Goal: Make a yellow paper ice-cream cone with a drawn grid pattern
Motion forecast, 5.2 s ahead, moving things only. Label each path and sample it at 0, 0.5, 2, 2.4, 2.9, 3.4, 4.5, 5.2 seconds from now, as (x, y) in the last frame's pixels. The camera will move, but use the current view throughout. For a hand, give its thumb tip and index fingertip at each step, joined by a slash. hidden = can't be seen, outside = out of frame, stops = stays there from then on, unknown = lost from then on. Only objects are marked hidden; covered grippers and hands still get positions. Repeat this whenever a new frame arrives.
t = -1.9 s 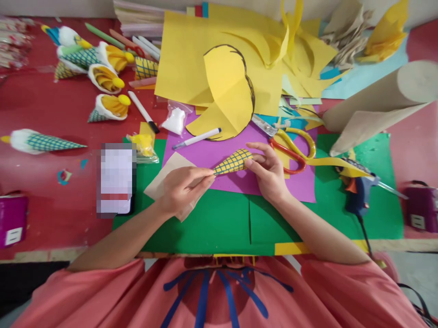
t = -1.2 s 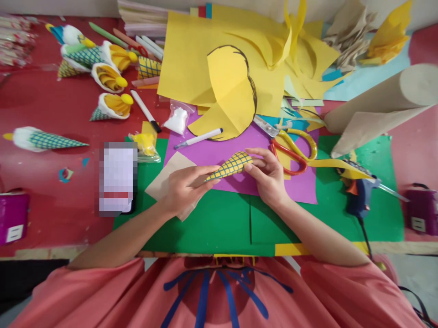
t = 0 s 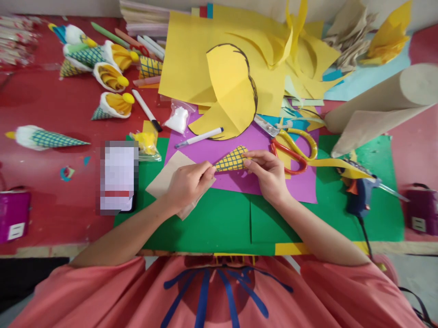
yellow paper cone with grid pattern: (233, 160) (234, 160) (229, 167) (232, 164) (235, 161) (235, 167) (236, 170) (236, 165)
left hand: (213, 169)/(207, 180) (213, 171)/(215, 167) (216, 187)/(233, 175) (214, 183)/(229, 175) (215, 178)/(216, 175) (218, 184)/(223, 173) (217, 181)/(225, 171) (213, 172)/(211, 175)
right hand: (244, 161)/(243, 155) (245, 159)/(245, 155) (239, 168)/(238, 163) (241, 165)/(241, 156) (245, 160)/(246, 151) (244, 163)/(244, 155) (242, 163)/(241, 160) (246, 160)/(247, 157)

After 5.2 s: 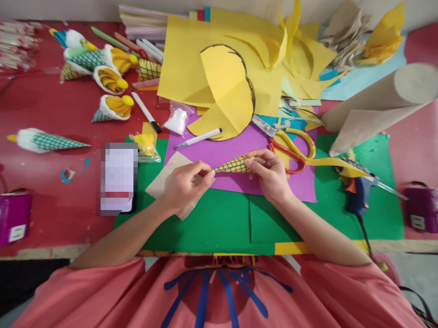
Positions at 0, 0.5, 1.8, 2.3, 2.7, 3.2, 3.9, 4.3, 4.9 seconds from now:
yellow paper cone with grid pattern: (235, 165) (232, 167) (235, 167) (235, 172) (236, 168) (235, 163) (230, 171) (221, 184) (222, 183)
left hand: (212, 173)/(210, 176) (218, 179)/(211, 178) (215, 180)/(225, 171) (216, 188)/(227, 180) (215, 181)/(221, 175) (216, 177)/(227, 165) (213, 172)/(210, 170) stops
right hand: (244, 160)/(245, 157) (242, 164)/(242, 160) (244, 161)/(246, 159) (241, 165)/(242, 163) (243, 162)/(245, 160) (246, 159)/(248, 157) (245, 163)/(244, 153) (247, 182)/(247, 175) (344, 196)/(363, 200)

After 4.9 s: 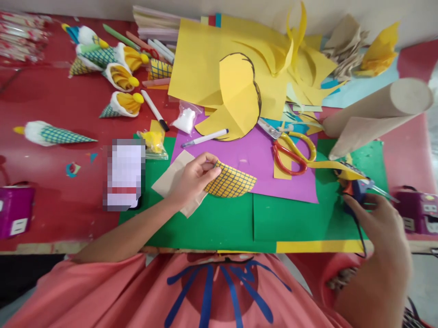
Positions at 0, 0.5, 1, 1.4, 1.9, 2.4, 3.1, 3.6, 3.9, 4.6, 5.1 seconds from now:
blue hot glue gun: (355, 183) (403, 187) (289, 177) (276, 178) (274, 178) (277, 179) (283, 181) (287, 182) (288, 183) (291, 184) (293, 185)
left hand: (220, 170)/(217, 167) (222, 168)/(218, 165) (220, 168)/(217, 169) (220, 169)/(217, 170) (220, 168)/(216, 169) (220, 168)/(218, 168) (218, 167)/(214, 165) (216, 165)/(212, 163) (215, 164)/(211, 163) stops
right hand: (341, 198)/(359, 201) (359, 197)/(370, 190) (266, 190)/(264, 192) (255, 187)/(258, 192) (253, 187)/(255, 188) (257, 188)/(258, 188) (263, 190)/(270, 197) (267, 190)/(274, 199) (269, 191)/(275, 200) (272, 192)/(279, 202) (274, 192)/(277, 199)

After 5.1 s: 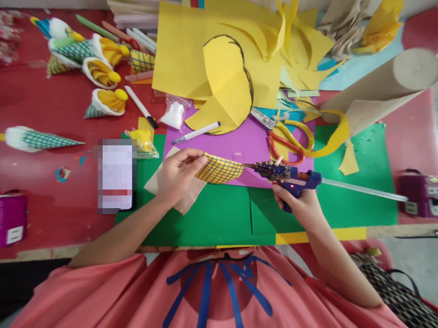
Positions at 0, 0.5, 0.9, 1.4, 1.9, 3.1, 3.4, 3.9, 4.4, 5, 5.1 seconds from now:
yellow paper cone with grid pattern: (219, 169) (219, 169) (219, 169) (219, 169) (220, 169) (221, 148) (220, 149) (224, 156) (225, 158) (224, 161) (225, 169)
blue hot glue gun: (289, 176) (292, 177) (292, 177) (287, 176) (315, 179) (366, 184) stops
left hand: (205, 158)/(201, 156) (203, 158)/(201, 156) (203, 158)/(201, 156) (204, 158)/(201, 156) (204, 157)/(201, 155) (200, 159)/(200, 156) (193, 157)/(202, 158) (201, 153)/(212, 149) (223, 175)/(222, 148) (207, 152)/(211, 142) (216, 159)/(217, 144)
right hand: (271, 185)/(275, 191) (273, 184)/(278, 191) (272, 186)/(274, 194) (268, 185)/(273, 193) (296, 186)/(292, 191) (248, 157)/(242, 140) (246, 164)/(239, 157) (243, 165)/(240, 165) (240, 156)/(240, 162) (243, 155)/(242, 156) (244, 156)/(241, 156)

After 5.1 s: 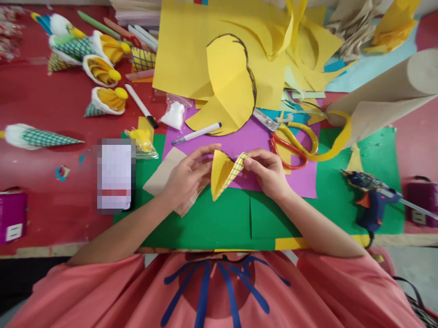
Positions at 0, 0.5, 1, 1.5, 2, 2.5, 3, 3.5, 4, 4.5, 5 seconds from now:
yellow paper cone with grid pattern: (225, 172) (236, 191) (233, 189) (231, 191) (231, 191) (231, 192) (230, 193) (229, 194) (223, 174) (222, 161) (221, 162)
left hand: (215, 162)/(218, 146) (223, 179)/(219, 177) (226, 179)/(222, 180) (228, 178)/(221, 182) (229, 179)/(221, 183) (229, 179)/(221, 183) (229, 178)/(220, 182) (229, 177)/(225, 177) (215, 164)/(210, 166) (211, 161)/(206, 164) (213, 164)/(205, 170)
right hand: (244, 160)/(242, 159) (241, 168)/(241, 171) (235, 169)/(242, 176) (231, 175)/(238, 180) (230, 175)/(236, 181) (229, 175)/(236, 181) (229, 175)/(234, 181) (229, 175)/(232, 180) (230, 175)/(230, 157) (229, 175)/(227, 160) (231, 172)/(228, 167)

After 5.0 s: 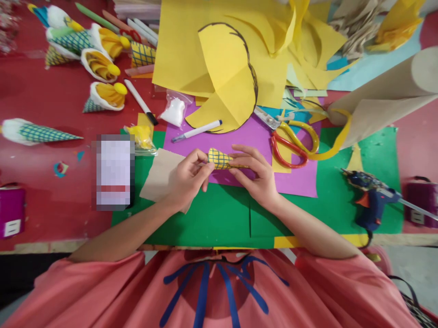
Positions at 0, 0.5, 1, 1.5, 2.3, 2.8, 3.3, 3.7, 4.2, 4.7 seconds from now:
yellow paper cone with grid pattern: (222, 159) (223, 161) (223, 163) (221, 163) (218, 160) (213, 160) (213, 161) (214, 162) (211, 161) (209, 159)
left hand: (214, 162)/(205, 167) (217, 167)/(205, 172) (216, 167)/(207, 167) (223, 173)/(220, 169) (222, 168)/(217, 164) (221, 168)/(215, 167) (221, 167)/(216, 167) (221, 168)/(216, 168) (222, 168)/(217, 173) (219, 166)/(214, 173)
right hand: (232, 170)/(228, 165) (233, 169)/(231, 168) (231, 170)/(235, 168) (231, 171)/(233, 172) (230, 171)/(227, 160) (230, 174)/(226, 160) (232, 171)/(229, 168) (232, 169)/(230, 170) (230, 175)/(228, 166) (230, 173)/(225, 167)

